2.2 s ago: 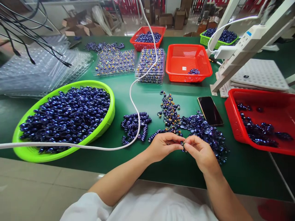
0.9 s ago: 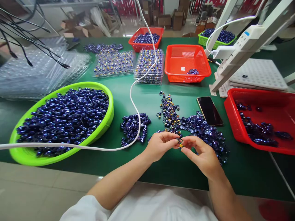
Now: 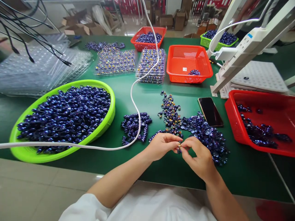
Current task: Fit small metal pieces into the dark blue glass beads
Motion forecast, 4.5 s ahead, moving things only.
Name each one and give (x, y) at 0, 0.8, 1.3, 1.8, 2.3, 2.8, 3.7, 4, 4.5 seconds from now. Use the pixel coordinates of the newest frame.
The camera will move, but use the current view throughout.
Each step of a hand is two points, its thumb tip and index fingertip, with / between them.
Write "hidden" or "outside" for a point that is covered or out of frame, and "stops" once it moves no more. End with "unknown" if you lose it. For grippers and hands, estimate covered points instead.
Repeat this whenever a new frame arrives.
dark blue bead with gold metal fitting: (179, 148) (181, 145) (181, 146) (178, 145) (182, 146) (182, 146) (185, 147) (184, 150) (179, 141)
right hand: (184, 148)/(182, 149) (184, 144)/(185, 146) (186, 146)/(183, 144) (184, 150)/(178, 149) (188, 148)/(184, 143) (188, 146)/(183, 141) (187, 145)/(184, 147) (191, 149)/(186, 150) (197, 146)/(193, 144)

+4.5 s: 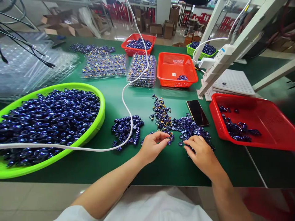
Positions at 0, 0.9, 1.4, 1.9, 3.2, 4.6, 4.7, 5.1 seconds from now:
dark blue bead with gold metal fitting: (170, 141) (171, 144) (168, 141) (170, 142) (173, 148) (171, 145) stops
dark blue bead cap: (182, 144) (174, 140) (171, 140) (172, 140) hidden hidden hidden hidden
left hand: (170, 141)/(170, 139) (173, 145)/(172, 141) (170, 140)/(169, 137) (171, 141)/(171, 137) (171, 145)/(177, 143) (177, 154)/(177, 140) (178, 155)/(178, 144) (178, 158)/(177, 144)
right hand: (186, 145)/(183, 143) (176, 140)/(176, 137) (175, 143)/(173, 140) (174, 145)/(174, 142) (174, 145)/(171, 140) (173, 147)/(170, 145) (173, 149)/(170, 147) (172, 150)/(169, 147)

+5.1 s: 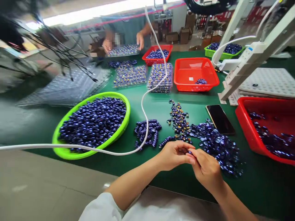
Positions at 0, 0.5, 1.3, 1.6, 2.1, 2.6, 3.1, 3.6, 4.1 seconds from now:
dark blue bead with gold metal fitting: (189, 153) (117, 121) hidden hidden hidden hidden hidden hidden hidden
dark blue bead with gold metal fitting: hidden hidden (192, 147) (192, 149) (186, 157) (185, 164) (184, 165) (183, 165) (185, 162)
left hand: (197, 165)/(196, 151) (119, 122)/(117, 117) (185, 151)/(190, 143) (191, 152)/(191, 148) (190, 162)/(189, 159) (189, 171)/(186, 170) (154, 148)/(155, 141) (151, 145)/(156, 143) (152, 145)/(158, 139)
right hand: (191, 157)/(188, 153) (200, 149)/(196, 144) (194, 147)/(192, 146) (196, 147)/(192, 148) (187, 163)/(185, 157) (190, 166)/(184, 165) (189, 164)/(190, 169) (188, 163)/(189, 168) (189, 160)/(190, 165)

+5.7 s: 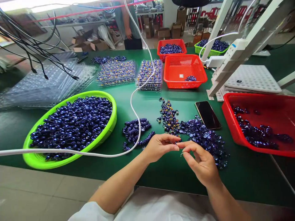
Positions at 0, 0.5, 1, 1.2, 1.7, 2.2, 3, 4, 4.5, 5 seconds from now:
dark blue bead with gold metal fitting: (182, 153) (181, 150) (180, 150) (180, 148) (182, 150) (176, 146) (179, 146) (175, 145) (176, 144) (178, 145)
dark blue bead shell: (177, 143) (180, 149) hidden hidden hidden hidden hidden hidden hidden hidden
left hand: (181, 150)/(180, 141) (183, 155)/(185, 147) (182, 153)/(185, 146) (183, 153)/(182, 146) (183, 151)/(184, 145) (178, 144)/(178, 140) (181, 148)/(182, 142) (177, 142)/(177, 140) stops
right hand: (185, 153)/(183, 154) (183, 148)/(183, 148) (184, 147)/(183, 148) (183, 147)/(183, 149) (182, 145)/(185, 147) (185, 147)/(184, 147) (182, 146)/(183, 148) (176, 153)/(172, 149) (181, 153)/(176, 152) (185, 149)/(181, 145)

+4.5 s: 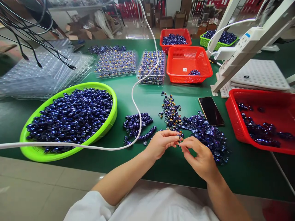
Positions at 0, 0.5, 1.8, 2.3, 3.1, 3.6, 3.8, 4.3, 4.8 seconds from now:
dark blue bead with gold metal fitting: (180, 140) (182, 140) (183, 146) (184, 145) (182, 142) (180, 138) (177, 137) (181, 141) (180, 141)
dark blue bead cap: hidden hidden hidden hidden (194, 137) (188, 139) (183, 140) (183, 139) hidden
left hand: (181, 138)/(181, 135) (182, 140)/(182, 136) (182, 145)/(187, 141) (185, 145)/(185, 142) (182, 142)/(182, 139) (180, 138)/(180, 136) (181, 137)/(179, 134) (182, 140)/(181, 136) (181, 140)/(181, 135)
right hand: (185, 148)/(180, 147) (188, 145)/(185, 141) (188, 146)/(185, 144) (188, 144)/(186, 144) (198, 139)/(196, 138) (191, 141)/(187, 139) (183, 144)/(185, 139) stops

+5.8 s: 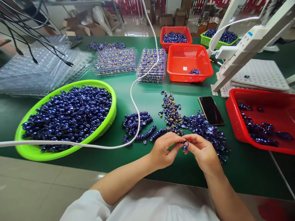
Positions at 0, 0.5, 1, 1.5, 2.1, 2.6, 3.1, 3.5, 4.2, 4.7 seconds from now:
dark blue bead with gold metal fitting: (185, 146) (184, 145) (183, 144) (183, 143) (183, 144) (181, 151) (182, 146) stops
left hand: (183, 145)/(188, 143) (183, 144)/(186, 140) (184, 142)/(183, 138) (184, 142)/(183, 137) (185, 143)/(183, 140) (183, 148)/(175, 142) (184, 152)/(180, 146) (183, 143)/(178, 146) (186, 157)/(188, 143) (186, 158)/(187, 143)
right hand: (185, 144)/(183, 138) (185, 143)/(182, 136) (187, 144)/(189, 143) (188, 144)/(188, 144) (187, 143)/(183, 139) (184, 150)/(178, 143) (184, 149)/(179, 145) (183, 147)/(182, 141) (182, 148)/(180, 145) (181, 150)/(178, 146)

